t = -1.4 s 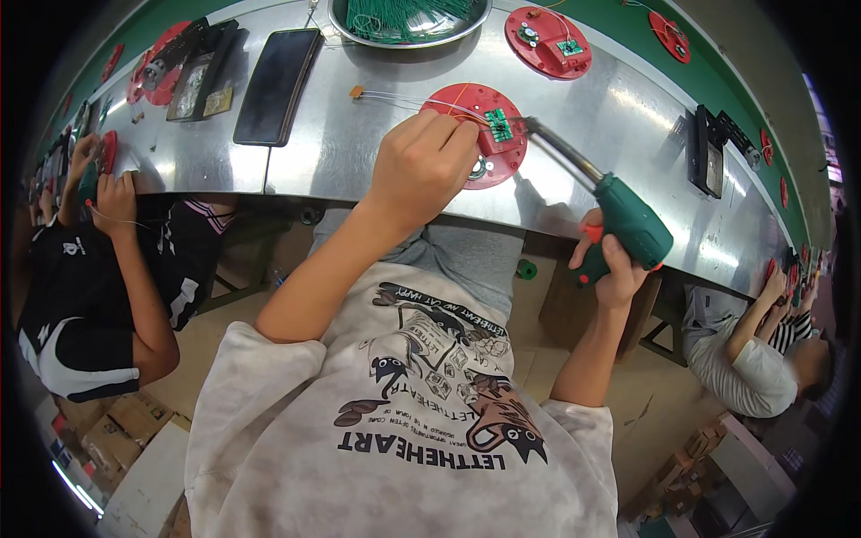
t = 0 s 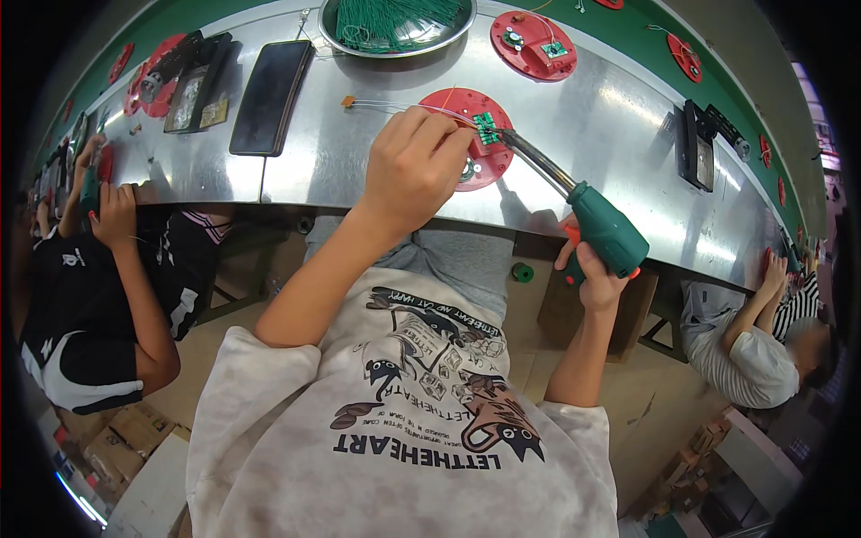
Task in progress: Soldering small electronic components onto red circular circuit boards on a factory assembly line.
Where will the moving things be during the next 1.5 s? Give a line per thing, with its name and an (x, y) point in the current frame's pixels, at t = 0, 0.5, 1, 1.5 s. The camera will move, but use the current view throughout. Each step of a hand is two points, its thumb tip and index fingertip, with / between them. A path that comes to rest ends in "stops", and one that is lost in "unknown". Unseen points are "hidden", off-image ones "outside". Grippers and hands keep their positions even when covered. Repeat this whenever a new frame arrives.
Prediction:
green soldering gun: (596, 218) (593, 213) (631, 205) (642, 194)
right hand: (582, 245)/(582, 203) (576, 243)/(572, 206) (613, 232)/(605, 195) (633, 216)/(620, 180)

